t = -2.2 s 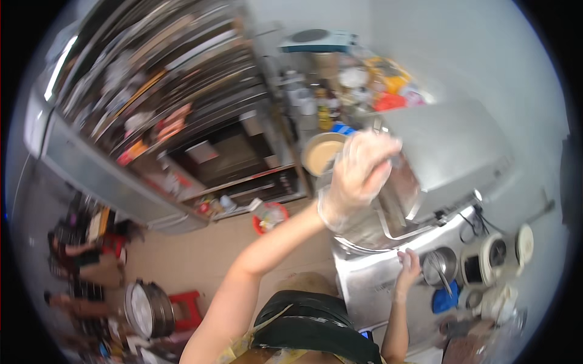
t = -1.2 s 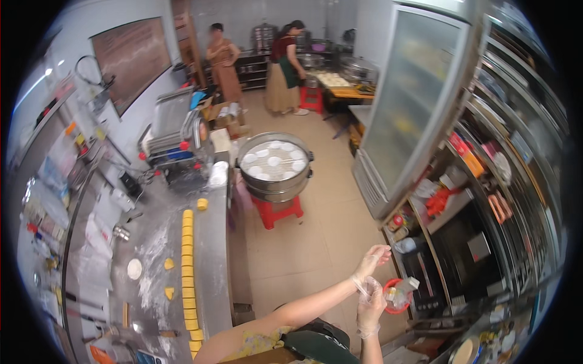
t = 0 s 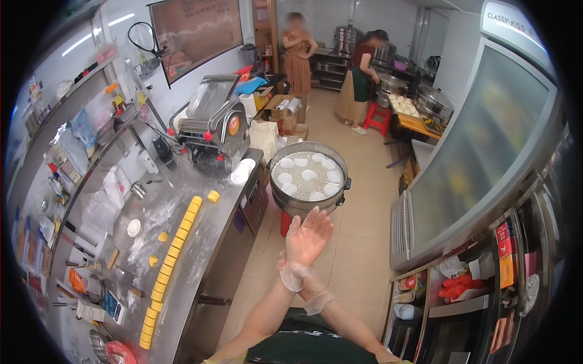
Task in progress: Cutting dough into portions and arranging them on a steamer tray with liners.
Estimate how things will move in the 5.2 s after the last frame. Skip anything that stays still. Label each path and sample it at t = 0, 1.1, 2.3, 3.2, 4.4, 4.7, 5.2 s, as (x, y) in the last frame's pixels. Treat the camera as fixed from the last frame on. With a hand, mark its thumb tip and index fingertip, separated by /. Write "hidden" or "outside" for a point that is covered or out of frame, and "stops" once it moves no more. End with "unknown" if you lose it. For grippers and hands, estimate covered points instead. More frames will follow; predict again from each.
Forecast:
yellow dough piece: (213, 196) (213, 196) (213, 196) (216, 200) (286, 179) stops
left hand: (297, 216)/(317, 210) (253, 206)/(259, 206) (259, 198)/(252, 197) (219, 220)/(215, 219) (212, 220)/(208, 219) stops
right hand: (294, 264)/(283, 255) (274, 220)/(274, 196) (262, 198)/(255, 192) (226, 209)/(215, 202) (286, 187)/(292, 181) stops

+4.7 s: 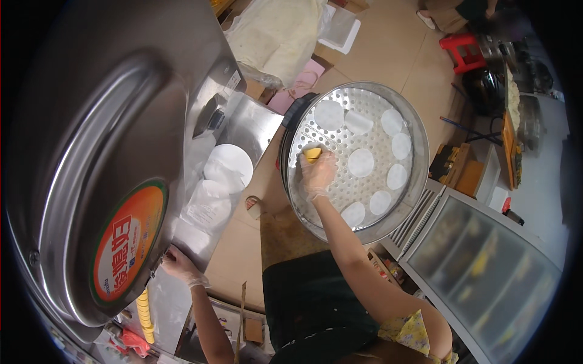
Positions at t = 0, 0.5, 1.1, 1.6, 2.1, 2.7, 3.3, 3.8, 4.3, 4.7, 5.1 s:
yellow dough piece: hidden hidden hidden hidden hidden hidden (143, 246) (144, 244) (153, 252) (145, 256) (246, 242)
yellow dough piece: (139, 258) (139, 258) (139, 258) (139, 258) (139, 258) (139, 258) (139, 258) (145, 251) (149, 258) (135, 270) (215, 279)
left hand: (170, 246)/(163, 242) (169, 246)/(162, 242) (310, 199)/(306, 194) (319, 208)/(315, 203) (309, 216)/(306, 211) (187, 256)/(183, 251) (155, 250)/(134, 246) (161, 246)/(143, 237) (164, 252)/(144, 244) (149, 273)/(138, 250) (235, 287)/(221, 261)
right hand: (305, 156)/(321, 147) (309, 156)/(329, 145) (376, 133)/(381, 133) (366, 107)/(371, 99) (377, 126)/(390, 115) (302, 206)/(301, 186) (157, 239)/(136, 233) (156, 238)/(140, 234) (165, 247)/(144, 244) (156, 266)/(145, 242) (247, 256)/(240, 223)

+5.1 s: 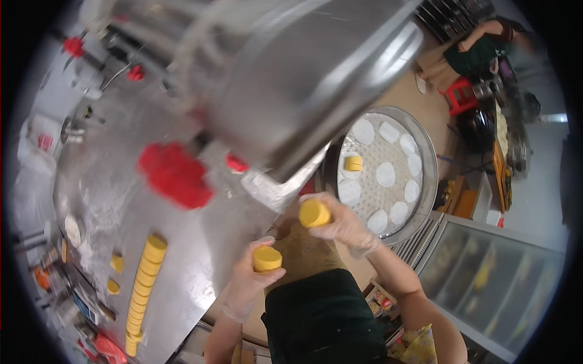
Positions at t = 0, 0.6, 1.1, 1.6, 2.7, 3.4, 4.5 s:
yellow dough piece: (314, 214) (365, 135) (369, 133) stops
yellow dough piece: (267, 259) (357, 218) (355, 202) (348, 196) hidden (355, 193) (355, 193)
left hand: (285, 272)/(272, 243) (367, 227)/(351, 207) (363, 204)/(347, 199) (346, 204)/(333, 194) (355, 169)/(339, 155) (336, 170)/(333, 171) (342, 208)/(338, 197)
right hand: (310, 231)/(305, 199) (366, 140)/(360, 127) (368, 213)/(362, 203) (356, 207)/(354, 193) (371, 190)/(369, 183) (357, 179)/(358, 168) (367, 207)/(366, 198)

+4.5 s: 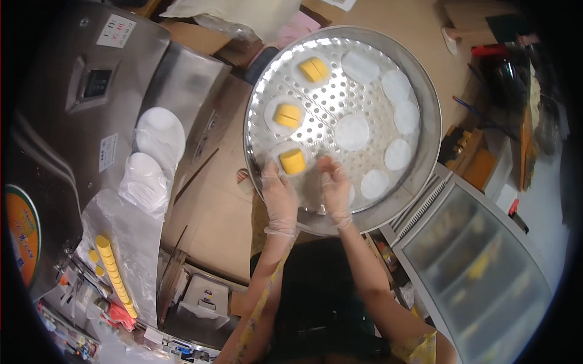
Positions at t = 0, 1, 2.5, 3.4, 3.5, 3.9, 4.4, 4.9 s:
yellow dough piece: hidden hidden (109, 255) (128, 281) (154, 279) (349, 237) (392, 213) (374, 188)
yellow dough piece: hidden hidden (118, 252) (136, 286) (154, 280) (289, 229) (318, 191) (326, 197)
left hand: (282, 178)/(276, 164) (243, 214)/(237, 204) (129, 249)/(108, 244) (143, 298)/(142, 264) (168, 293)/(161, 257) (292, 238)/(290, 213) (315, 196)/(323, 181) (315, 210)/(314, 187)
right hand: (325, 172)/(325, 159) (333, 186)/(339, 176) (127, 242)/(109, 239) (151, 292)/(140, 258) (174, 290)/(165, 254) (336, 244)/(348, 218) (379, 221)/(393, 198) (374, 186)/(366, 177)

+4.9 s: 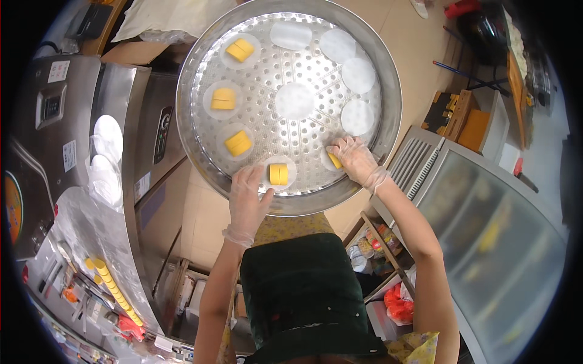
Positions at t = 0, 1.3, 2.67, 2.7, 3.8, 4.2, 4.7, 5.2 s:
yellow dough piece: (102, 265) (102, 265) (105, 273) (105, 275) (360, 157) (298, 33) (289, 30) (287, 31)
yellow dough piece: (107, 274) (107, 274) (111, 278) (112, 280) (299, 104) stops
left hand: (272, 191)/(263, 166) (126, 284)/(109, 293) (119, 276)/(108, 273) (118, 277)/(110, 273) (301, 117)/(294, 90) (288, 152)/(265, 129) (264, 179)/(239, 160) (221, 235)/(197, 223)
right hand: (341, 158)/(330, 150) (128, 264)/(103, 257) (110, 275)/(102, 260) (107, 279)/(105, 258) (351, 171)/(359, 146) (296, 53)/(302, 24) (305, 45)/(311, 17) (306, 40)/(304, 21)

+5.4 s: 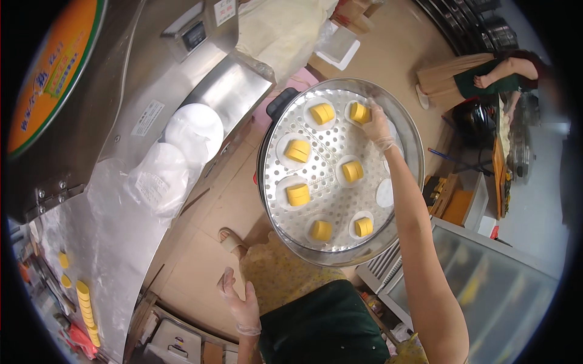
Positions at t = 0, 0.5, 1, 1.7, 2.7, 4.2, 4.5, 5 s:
yellow dough piece: (360, 113) (341, 111) stops
yellow dough piece: (84, 286) (84, 286) (84, 286) (94, 292) (133, 301) (385, 132) stops
yellow dough piece: (85, 295) (85, 295) (85, 295) (96, 294) (127, 312) (377, 178) (390, 168) (396, 158)
left hand: (250, 287)/(231, 271) (199, 306)/(178, 302) (94, 298)/(74, 290) (105, 295)/(88, 285) (141, 320)/(126, 293) (385, 184)/(369, 170) (384, 176)/(382, 164) (375, 181)/(371, 164)
right hand: (365, 119)/(365, 102) (330, 133)/(323, 113) (94, 287)/(74, 275) (104, 291)/(86, 288) (137, 318)/(129, 287) (392, 194)/(386, 185) (398, 177)/(395, 169) (392, 161)/(403, 150)

